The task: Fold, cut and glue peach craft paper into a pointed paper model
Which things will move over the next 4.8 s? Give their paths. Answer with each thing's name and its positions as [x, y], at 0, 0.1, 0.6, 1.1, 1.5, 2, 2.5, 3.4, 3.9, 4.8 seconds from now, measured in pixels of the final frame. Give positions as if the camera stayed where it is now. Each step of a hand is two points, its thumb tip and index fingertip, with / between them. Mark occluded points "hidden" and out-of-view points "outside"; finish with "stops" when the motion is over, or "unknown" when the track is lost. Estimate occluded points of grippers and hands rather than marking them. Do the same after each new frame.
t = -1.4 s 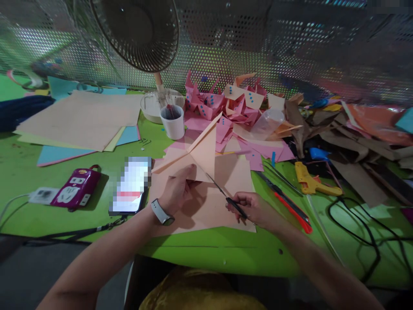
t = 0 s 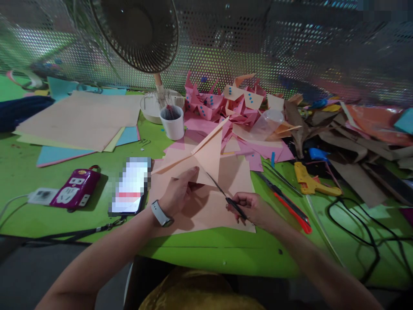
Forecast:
folded peach paper model: [202, 163] [202, 163] [202, 164] [203, 165] [203, 165] hidden hidden [206, 168] stops

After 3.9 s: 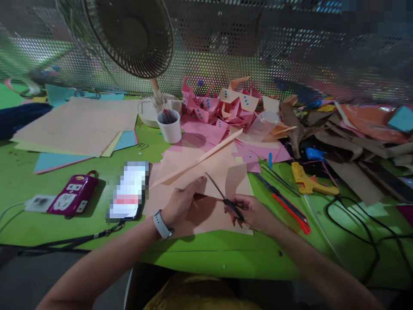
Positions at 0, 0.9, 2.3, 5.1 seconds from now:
left hand: [203, 177]/[203, 194] [197, 170]/[202, 181] [197, 170]/[202, 183] unknown

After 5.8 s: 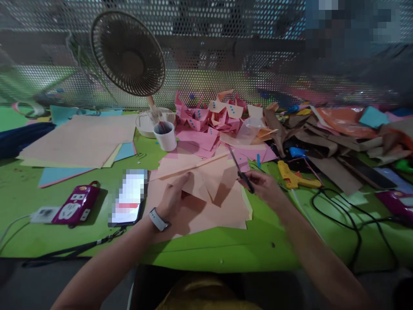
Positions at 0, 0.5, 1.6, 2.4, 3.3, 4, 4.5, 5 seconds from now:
folded peach paper model: [201, 176] [204, 179] [206, 194] stops
black-handled scissors: [240, 173] [254, 169] stops
left hand: [192, 172]/[192, 178] [194, 175]/[192, 173] [197, 190]/[203, 183] [201, 183]/[201, 184] [196, 190]/[204, 184] [195, 194]/[203, 187] [195, 197]/[203, 188] [196, 197]/[202, 187]
right hand: [237, 181]/[239, 183] [255, 176]/[260, 176] [216, 201]/[214, 199] [211, 190]/[216, 195] [214, 185]/[218, 193] stops

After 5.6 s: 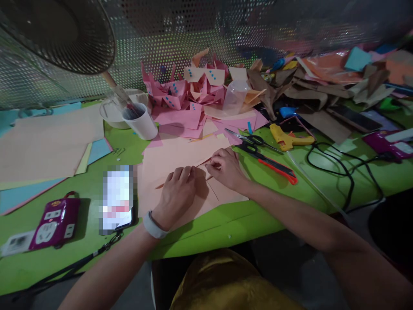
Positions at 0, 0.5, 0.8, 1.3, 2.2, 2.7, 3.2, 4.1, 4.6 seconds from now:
left hand: [190, 183]/[195, 171] [191, 182]/[196, 171] [190, 183]/[196, 173] [191, 182]/[196, 173] [197, 184]/[204, 173] [200, 186]/[204, 173] [200, 186]/[204, 172] [206, 188]/[205, 173] [207, 189]/[205, 172]

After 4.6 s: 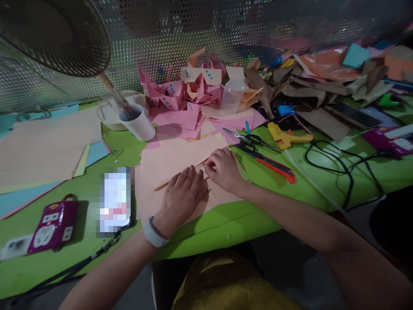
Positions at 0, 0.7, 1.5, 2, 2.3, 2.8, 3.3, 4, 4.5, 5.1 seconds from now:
left hand: [205, 189]/[203, 173] [210, 193]/[203, 173] [209, 188]/[203, 176] [216, 176]/[206, 189] [215, 176]/[204, 190] [207, 181]/[197, 197] [190, 182]/[193, 165] [190, 187]/[193, 168] [189, 186]/[194, 169] [194, 189]/[196, 170]
right hand: [206, 164]/[208, 168] [204, 165]/[209, 164] [210, 166]/[218, 159] [212, 164]/[219, 159] [211, 164]/[219, 159] [211, 165]/[219, 159] [216, 171]/[217, 156] [205, 183]/[200, 172] [200, 187]/[202, 186] [200, 177]/[199, 170]

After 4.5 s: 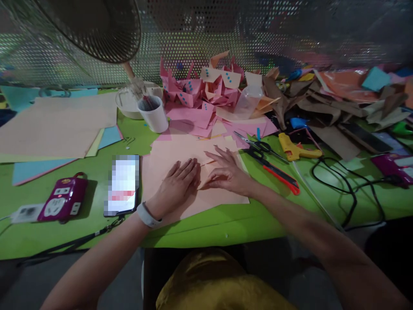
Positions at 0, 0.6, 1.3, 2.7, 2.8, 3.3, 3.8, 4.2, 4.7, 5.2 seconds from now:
left hand: [195, 182]/[201, 166] [200, 185]/[204, 167] [194, 188]/[206, 180] [202, 192]/[209, 178] [202, 193]/[209, 179] [200, 192]/[208, 180] [193, 189]/[208, 179] stops
right hand: [206, 184]/[207, 183] [206, 175]/[207, 168] [214, 173]/[209, 170] [213, 189]/[208, 172] stops

